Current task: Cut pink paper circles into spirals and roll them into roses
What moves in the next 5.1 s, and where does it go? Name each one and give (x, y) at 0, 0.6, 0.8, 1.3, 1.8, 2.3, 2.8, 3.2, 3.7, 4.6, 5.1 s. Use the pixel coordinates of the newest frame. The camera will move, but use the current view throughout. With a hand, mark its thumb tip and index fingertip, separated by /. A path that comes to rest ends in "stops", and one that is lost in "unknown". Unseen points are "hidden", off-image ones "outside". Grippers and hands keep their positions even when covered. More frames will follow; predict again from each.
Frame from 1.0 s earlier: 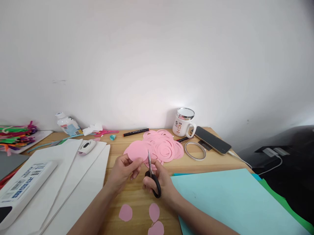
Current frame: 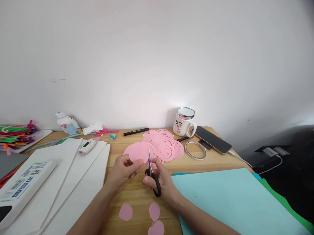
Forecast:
right hand: (142, 179)/(146, 165) (141, 179)/(145, 166) (139, 182)/(143, 167) (140, 182)/(146, 167) (141, 181)/(145, 167) (142, 180)/(145, 165) (141, 179)/(145, 160) stops

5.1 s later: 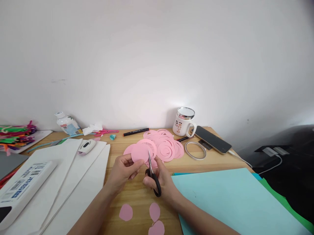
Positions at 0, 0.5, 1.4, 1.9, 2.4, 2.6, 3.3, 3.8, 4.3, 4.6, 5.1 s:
left hand: (145, 161)/(141, 166) (142, 159)/(137, 165) (146, 163)/(139, 171) (144, 161)/(142, 167) (142, 159)/(135, 167) (140, 155)/(134, 164) (146, 161)/(141, 176) (145, 160)/(141, 173) (143, 159)/(139, 172) (146, 162)/(139, 175) (145, 161)/(139, 174)

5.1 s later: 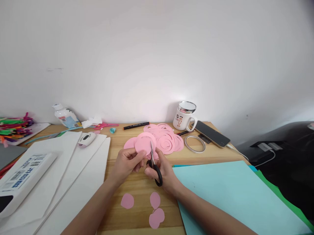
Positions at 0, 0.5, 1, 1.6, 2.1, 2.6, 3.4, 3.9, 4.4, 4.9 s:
right hand: (144, 170)/(148, 151) (146, 168)/(149, 149) (140, 176)/(148, 154) (141, 175)/(148, 153) (142, 169)/(148, 156) (141, 174)/(148, 153) (142, 172)/(149, 154) (141, 171)/(149, 159) (141, 177)/(149, 158) (141, 171)/(149, 160)

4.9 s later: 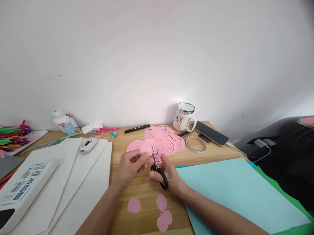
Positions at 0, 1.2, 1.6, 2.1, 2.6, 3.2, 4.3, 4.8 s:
black-handled scissors: (158, 168) (158, 168) (157, 168) (157, 169) (158, 169) (157, 169) (164, 159) (175, 149)
pink paper circle with spiral cut: (149, 149) (149, 150) (150, 147) (150, 150) (150, 149) (151, 151) (153, 153) (159, 145)
small pink paper teardrop offcut: hidden hidden hidden hidden hidden hidden (152, 219) (152, 234)
left hand: (148, 153)/(145, 165) (149, 154)/(145, 168) (149, 154)/(145, 167) (152, 156)/(145, 170) (148, 153)/(144, 164) (149, 155)/(145, 164) (155, 189)/(149, 186) (142, 159)/(142, 150)
right hand: (148, 174)/(154, 162) (149, 173)/(152, 161) (147, 175)/(151, 159) (147, 181)/(152, 159) (147, 175)/(151, 158) (147, 180)/(152, 159) (154, 158)/(160, 162) (168, 144)/(170, 145)

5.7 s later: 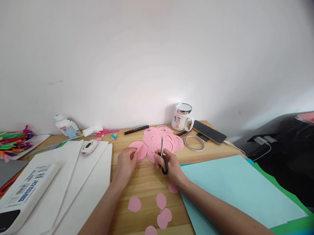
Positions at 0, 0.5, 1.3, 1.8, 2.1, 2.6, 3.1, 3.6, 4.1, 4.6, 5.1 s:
black-handled scissors: (163, 157) (163, 157) (165, 158) (154, 169) (156, 168) stops
pink paper circle: (138, 150) (150, 147) (149, 154) (134, 143) (139, 149) (139, 150) (139, 150) (141, 150) (141, 149) (142, 147) (142, 150)
left hand: (136, 152)/(139, 153) (142, 148)/(142, 149) (151, 159)/(145, 172) (141, 150)/(142, 159) (148, 155)/(145, 166) (149, 154)/(146, 167) (151, 155)/(150, 165) (151, 158)/(149, 166) (151, 158)/(148, 168) (149, 154)/(144, 170) (152, 159)/(146, 166)
right hand: (154, 154)/(156, 154) (154, 156)/(157, 156) (153, 159)/(160, 159) (145, 183)/(147, 168) (149, 179)/(149, 166) (149, 178)/(149, 168) (150, 176)/(151, 167) (149, 178)/(152, 166) (150, 173)/(153, 169) stops

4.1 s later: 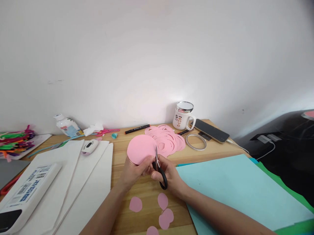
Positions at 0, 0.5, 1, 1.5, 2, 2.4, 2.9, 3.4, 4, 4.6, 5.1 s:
right hand: (152, 174)/(154, 169) (151, 174)/(152, 170) (151, 176)/(153, 167) (151, 173)/(153, 167) (149, 174)/(152, 169) (150, 175)/(153, 165) (150, 172)/(154, 166) (149, 171)/(154, 168) (150, 171)/(156, 164) (152, 168)/(155, 163) (146, 174)/(153, 167)

